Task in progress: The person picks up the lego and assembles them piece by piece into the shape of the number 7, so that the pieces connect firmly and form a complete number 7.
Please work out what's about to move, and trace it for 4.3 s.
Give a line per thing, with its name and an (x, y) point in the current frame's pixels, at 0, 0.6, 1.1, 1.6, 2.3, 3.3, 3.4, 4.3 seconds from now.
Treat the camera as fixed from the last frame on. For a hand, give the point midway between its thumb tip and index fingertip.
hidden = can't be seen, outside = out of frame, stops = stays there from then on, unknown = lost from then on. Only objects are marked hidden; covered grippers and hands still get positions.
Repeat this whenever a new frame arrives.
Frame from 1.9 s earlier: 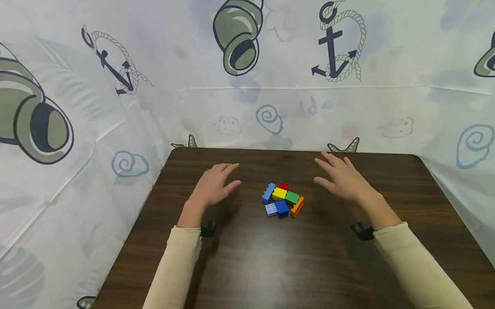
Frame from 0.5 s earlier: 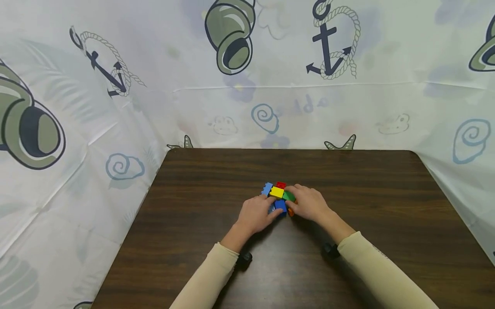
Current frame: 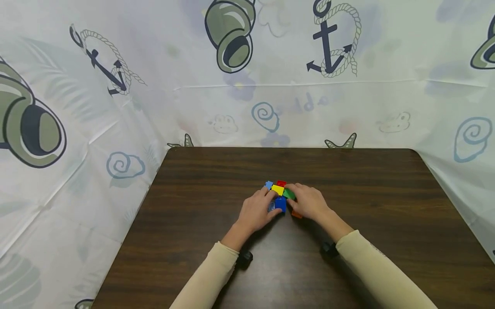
pale blue small square brick: (269, 206) (269, 206) (269, 206) (269, 206) (267, 204) (260, 198) stops
left hand: (273, 203) (272, 205) (273, 203) (271, 203) (268, 202) (273, 190) stops

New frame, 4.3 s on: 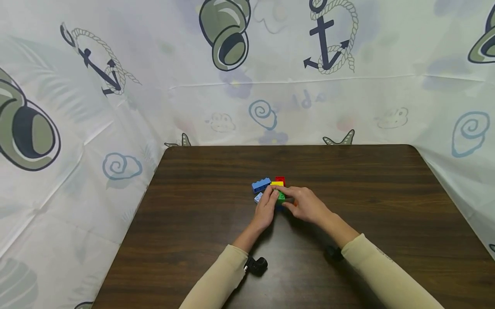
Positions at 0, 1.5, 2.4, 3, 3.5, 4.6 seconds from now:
yellow square brick: (277, 184) (289, 190) (284, 181) (279, 188) stops
right hand: (273, 195) (280, 191) (278, 180) (274, 187) stops

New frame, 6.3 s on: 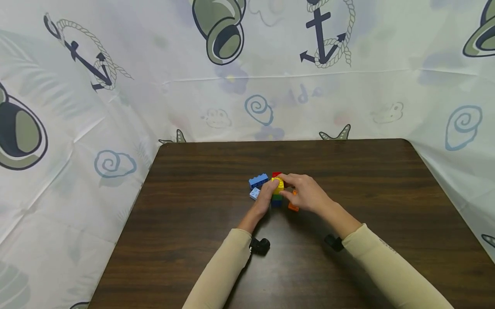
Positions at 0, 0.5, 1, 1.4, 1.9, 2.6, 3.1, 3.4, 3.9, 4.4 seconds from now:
right hand: (272, 187) (272, 186) (272, 186) (272, 186) (281, 190) (287, 204) (288, 198) (288, 194) (293, 193) (294, 197)

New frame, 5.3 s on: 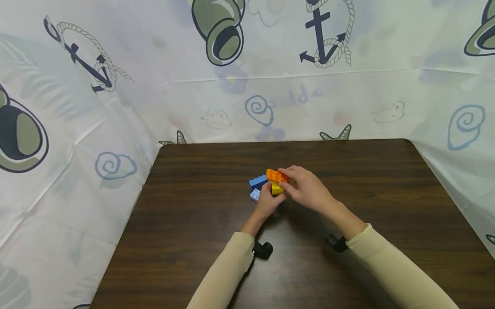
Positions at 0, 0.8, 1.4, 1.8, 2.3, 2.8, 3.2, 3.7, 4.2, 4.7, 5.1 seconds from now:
red square brick: (278, 175) (278, 175) (278, 175) (278, 175) (278, 175) (278, 175) (278, 175) (278, 175) (278, 175) (278, 175) (287, 184)
left hand: (281, 187) (278, 185) (277, 187) (275, 181) (275, 182) (275, 181) (275, 181) (274, 181) (277, 184) (269, 180) (260, 182)
right hand: (273, 178) (268, 183) (269, 183) (269, 182) (269, 182) (269, 182) (269, 182) (274, 184) (283, 180) (275, 185) (279, 187)

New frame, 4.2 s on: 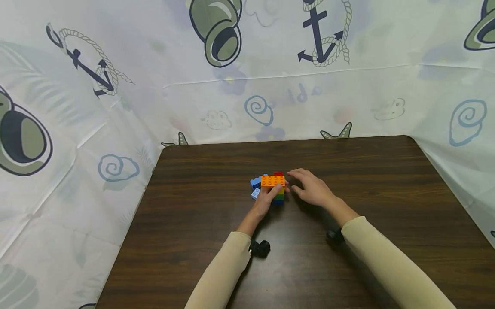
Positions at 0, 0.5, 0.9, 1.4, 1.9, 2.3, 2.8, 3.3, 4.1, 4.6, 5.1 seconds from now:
red square brick: (278, 173) (278, 174) (288, 183) (283, 163) (266, 169) (259, 172) (258, 172) (255, 177) (255, 179) stops
left hand: (277, 183) (269, 180) (260, 181) (258, 180) (256, 177) (254, 178) (254, 179) (253, 179) (255, 179) stops
right hand: (283, 179) (276, 184) (279, 186) (275, 165) (257, 171) (250, 172) (249, 172) (247, 176) (257, 178) (262, 182) (261, 182)

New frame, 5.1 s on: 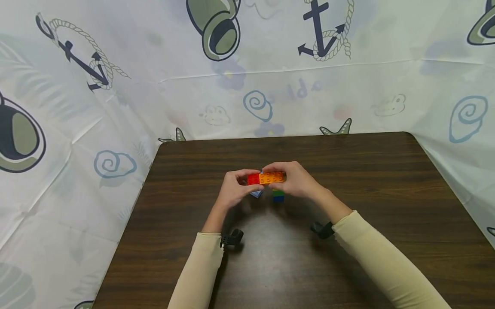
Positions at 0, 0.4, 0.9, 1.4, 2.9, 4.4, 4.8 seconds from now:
light blue long brick: (255, 177) (255, 177) (255, 177) (263, 171) (281, 182) (248, 174) (250, 173)
right hand: (260, 179) (260, 167) (264, 172) (263, 177) (274, 180) (249, 172) (248, 172)

